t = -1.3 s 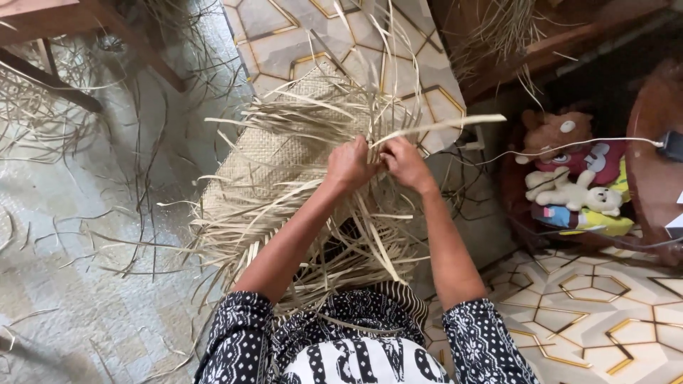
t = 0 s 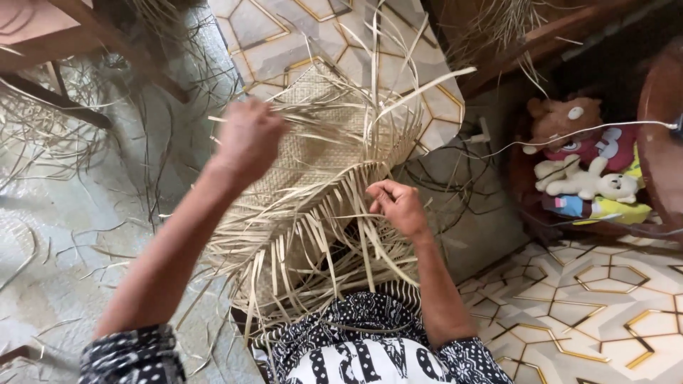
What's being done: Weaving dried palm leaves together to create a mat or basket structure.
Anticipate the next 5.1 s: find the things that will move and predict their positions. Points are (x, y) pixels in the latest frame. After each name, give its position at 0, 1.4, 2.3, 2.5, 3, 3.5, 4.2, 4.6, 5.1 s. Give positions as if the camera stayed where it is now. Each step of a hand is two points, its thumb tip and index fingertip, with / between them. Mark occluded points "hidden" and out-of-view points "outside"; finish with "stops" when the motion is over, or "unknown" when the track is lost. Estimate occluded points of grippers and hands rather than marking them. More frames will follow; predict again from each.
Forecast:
left hand: (277, 132)/(268, 133) (359, 169)/(357, 171) (355, 170)/(353, 174) (359, 174)/(354, 177) (364, 174)/(358, 178) (368, 177)/(362, 178) (367, 175)/(360, 178) (367, 176)/(360, 181) (370, 176)/(364, 176)
right hand: (368, 190)/(366, 197) (360, 181)/(362, 182) (360, 170)/(365, 168) (374, 180)/(376, 185) (362, 181)/(366, 193) (394, 149)/(393, 149) (368, 186)/(372, 192) (371, 174)/(376, 185) (368, 163)/(372, 159)

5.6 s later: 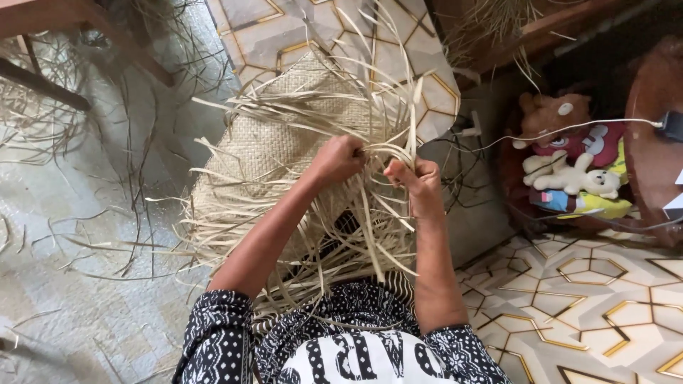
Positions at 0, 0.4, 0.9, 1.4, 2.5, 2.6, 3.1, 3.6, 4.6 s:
left hand: (365, 162)/(359, 165) (367, 162)/(364, 165) (367, 164)/(362, 167) (370, 160)/(366, 161) (367, 161)/(364, 163) (371, 163)/(366, 164) (367, 157)/(364, 159) (372, 157)/(364, 155) (361, 147)/(365, 145)
right hand: (388, 162)/(388, 174) (378, 158)/(378, 158) (377, 150)/(380, 145) (383, 163)/(379, 175) (370, 171)/(374, 169) (373, 167)/(374, 168) (380, 157)/(381, 159) (381, 146)/(391, 138) (362, 145)/(371, 137)

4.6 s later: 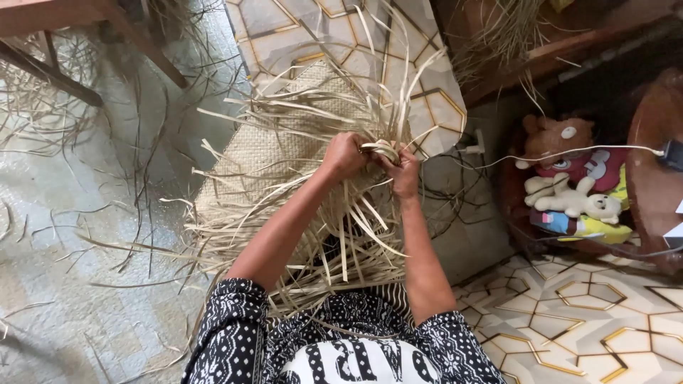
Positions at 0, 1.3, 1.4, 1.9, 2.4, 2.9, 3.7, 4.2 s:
left hand: (370, 156)/(374, 154) (372, 157)/(368, 159) (372, 159)/(369, 160) (376, 161)/(376, 156) outside (367, 172)/(351, 179) (363, 161)/(353, 169) (371, 162)/(360, 166)
right hand: (371, 153)/(380, 147) (404, 170)/(438, 144) (444, 164)/(506, 142) (375, 195)/(378, 190) (384, 226)/(386, 214) (372, 207)/(376, 205) (497, 265)/(496, 265) (385, 162)/(383, 154)

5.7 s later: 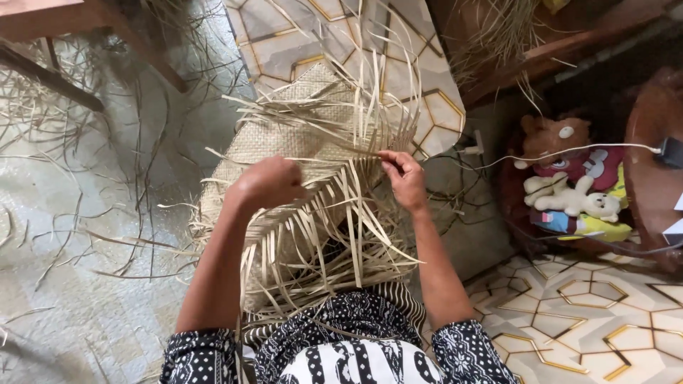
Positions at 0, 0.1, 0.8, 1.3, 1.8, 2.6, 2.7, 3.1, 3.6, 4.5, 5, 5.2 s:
left hand: (305, 196)/(293, 199) (331, 170)/(331, 183) (345, 168)/(351, 164) (353, 170)/(349, 171) (356, 172)/(352, 175) (351, 168)/(351, 168) (352, 168)/(353, 168) (355, 167)/(348, 170) (358, 166)/(351, 169) (357, 170)/(350, 174) (359, 168)/(352, 170) (364, 169)/(355, 172)
right hand: (380, 163)/(377, 154) (378, 160)/(375, 153) (349, 154)/(350, 148) (357, 185)/(358, 184) (362, 167)/(360, 198) (358, 153)/(356, 152) (357, 154)/(360, 155) (373, 169)/(375, 174) (358, 181)/(359, 186) (353, 171)/(360, 171) (363, 180)/(363, 197) (375, 165)/(373, 166)

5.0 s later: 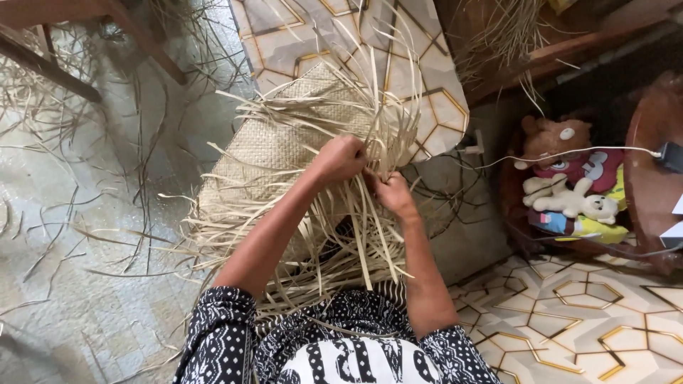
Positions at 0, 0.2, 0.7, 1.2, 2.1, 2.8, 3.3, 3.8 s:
left hand: (364, 164)/(357, 166) (369, 166)/(360, 168) (369, 168)/(361, 169) (367, 163)/(359, 166) (373, 167)/(366, 166) (372, 159)/(367, 162) (371, 160)/(371, 165) (381, 158)/(372, 167)
right hand: (368, 176)/(368, 194) (381, 161)/(379, 162) (366, 148)/(371, 145) (383, 165)/(385, 172) (394, 138)/(407, 132) (400, 155)/(400, 166) (370, 166)/(371, 169) (386, 150)/(382, 150)

